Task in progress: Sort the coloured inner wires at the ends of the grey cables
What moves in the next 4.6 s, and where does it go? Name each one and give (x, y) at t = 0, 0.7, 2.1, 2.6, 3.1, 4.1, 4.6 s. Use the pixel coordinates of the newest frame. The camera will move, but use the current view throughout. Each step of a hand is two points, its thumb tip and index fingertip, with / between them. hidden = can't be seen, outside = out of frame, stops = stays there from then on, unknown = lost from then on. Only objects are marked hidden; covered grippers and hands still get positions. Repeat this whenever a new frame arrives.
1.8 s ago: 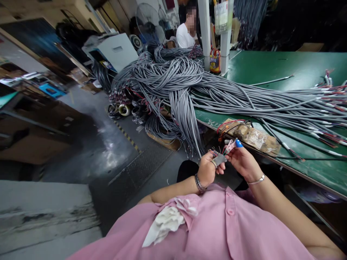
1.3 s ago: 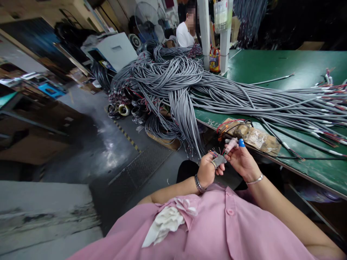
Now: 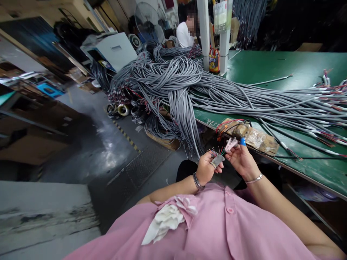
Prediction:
bunch of grey cables with coloured wire ends: hidden hidden hidden hidden hidden (243, 114) (236, 112)
left hand: (222, 157)/(221, 160) (221, 151)/(219, 153) (220, 176)/(223, 167) (208, 171)/(210, 169) (209, 129)/(210, 126) (234, 117)/(236, 112) (226, 119)/(228, 111)
right hand: (242, 140)/(232, 143) (234, 143)/(231, 148) (241, 148)/(236, 151) (243, 159)/(239, 157) (273, 131)/(271, 130) (277, 132)/(275, 135) (272, 131)/(271, 127)

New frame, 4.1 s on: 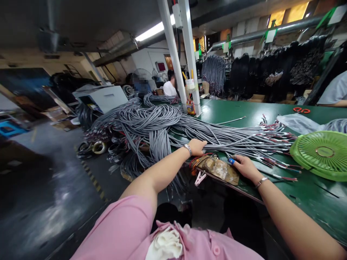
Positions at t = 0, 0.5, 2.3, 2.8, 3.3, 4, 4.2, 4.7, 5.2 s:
bunch of grey cables with coloured wire ends: (209, 148) (199, 147) (170, 242) (177, 224) (171, 202) (167, 209) (171, 207) (139, 205) (164, 196)
left hand: (202, 151)/(204, 147) (192, 154)/(194, 147) (172, 240)/(171, 235) unknown
right hand: (231, 162)/(231, 165) (228, 162)/(229, 158) (166, 247)/(168, 248) (171, 222)/(171, 221) (152, 215)/(155, 210) (173, 210)/(175, 207) (179, 207)/(181, 207) (185, 207)/(185, 205) (181, 210)/(183, 212)

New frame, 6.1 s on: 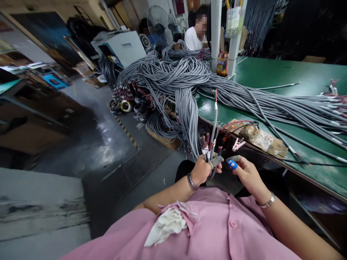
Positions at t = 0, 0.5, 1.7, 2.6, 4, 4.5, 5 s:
bunch of grey cables with coloured wire ends: (210, 157) (211, 161) (210, 157) (210, 153) (223, 150) stops
left hand: (222, 158)/(222, 163) (223, 162)/(219, 169) (222, 157)/(220, 165) (222, 154)/(220, 160) (235, 156)/(230, 160) stops
right hand: (229, 162)/(229, 164) (225, 159)/(225, 161) (227, 160)/(228, 163) (226, 154)/(227, 156) (250, 139)/(237, 144) stops

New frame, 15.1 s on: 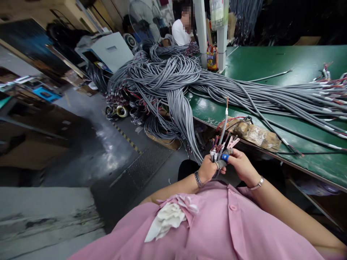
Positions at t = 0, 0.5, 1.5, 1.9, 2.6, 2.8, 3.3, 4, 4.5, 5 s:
left hand: (228, 161)/(226, 164) (227, 160)/(225, 164) (229, 153)/(227, 159) (231, 154)/(228, 159) (229, 156)/(227, 159) (232, 155)/(228, 159) (232, 154)/(229, 158) (228, 158)/(225, 163) (229, 154)/(226, 159) (229, 154)/(227, 159)
right hand: (224, 156)/(225, 158) (224, 156)/(224, 158) (240, 138)/(229, 144) (241, 138)/(230, 145) (241, 139)/(232, 145) (240, 138)/(232, 146) (241, 139)/(231, 149) (242, 139)/(233, 144) (237, 139)/(232, 145) (239, 139)/(232, 147)

